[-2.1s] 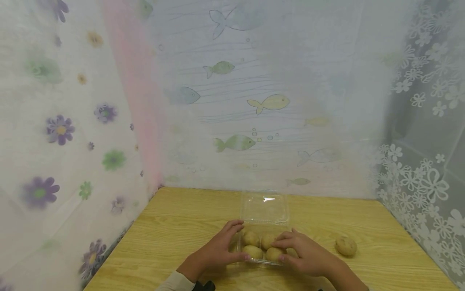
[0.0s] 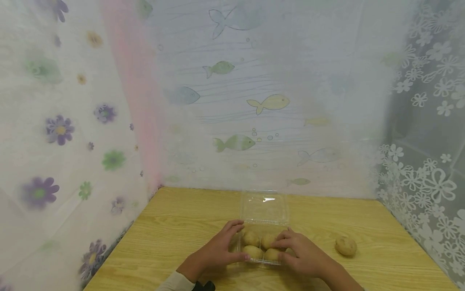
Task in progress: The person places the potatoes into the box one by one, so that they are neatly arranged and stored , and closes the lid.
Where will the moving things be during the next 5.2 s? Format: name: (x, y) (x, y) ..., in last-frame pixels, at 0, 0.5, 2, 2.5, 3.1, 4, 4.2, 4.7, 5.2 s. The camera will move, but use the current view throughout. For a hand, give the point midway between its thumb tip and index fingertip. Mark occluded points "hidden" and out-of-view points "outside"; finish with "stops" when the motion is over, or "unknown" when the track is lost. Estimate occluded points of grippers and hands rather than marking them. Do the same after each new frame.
right hand: (270, 250) (271, 250) (272, 250) (273, 251) (276, 247) (304, 229) (309, 227) (328, 233) (335, 243)

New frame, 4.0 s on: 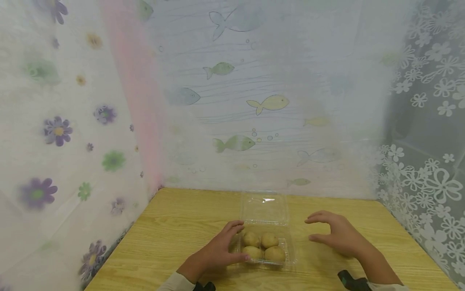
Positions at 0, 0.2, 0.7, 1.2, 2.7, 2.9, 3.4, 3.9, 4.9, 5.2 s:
small yellow potato: (346, 247) (346, 247) (346, 247) (344, 245) (340, 235) (338, 230) (336, 226) (332, 224) (318, 221) (310, 219)
right hand: (304, 229) (310, 228) (329, 234) (336, 243) (331, 230) (328, 226) (325, 217) (322, 216) (309, 220) (302, 219)

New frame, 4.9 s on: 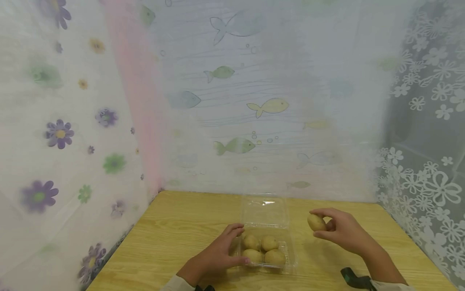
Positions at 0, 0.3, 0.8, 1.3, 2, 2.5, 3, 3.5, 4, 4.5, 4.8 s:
small yellow potato: (318, 223) (310, 221) (296, 220) (286, 223) (272, 232) (267, 239) (266, 242) (263, 244) stops
right hand: (309, 223) (302, 221) (289, 220) (278, 223) (267, 233) (262, 239) (260, 244) stops

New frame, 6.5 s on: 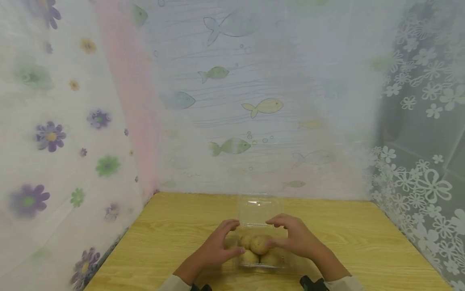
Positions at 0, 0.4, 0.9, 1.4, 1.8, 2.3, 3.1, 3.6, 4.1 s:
left hand: (240, 234) (235, 218) (234, 211) (236, 210) (235, 210) (234, 211) (232, 218) (231, 224) (233, 232)
right hand: (263, 232) (275, 213) (279, 210) (281, 210) (283, 209) (284, 210) (291, 218) (292, 226) (291, 233)

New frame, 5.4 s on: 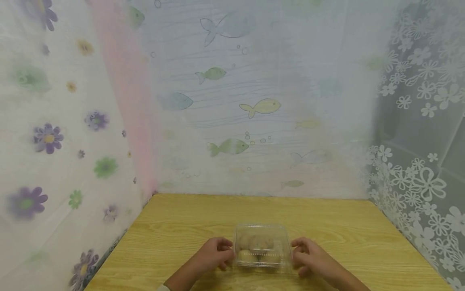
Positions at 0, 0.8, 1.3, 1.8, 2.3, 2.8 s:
left hand: (233, 250) (233, 264) stops
right hand: (289, 249) (290, 267) stops

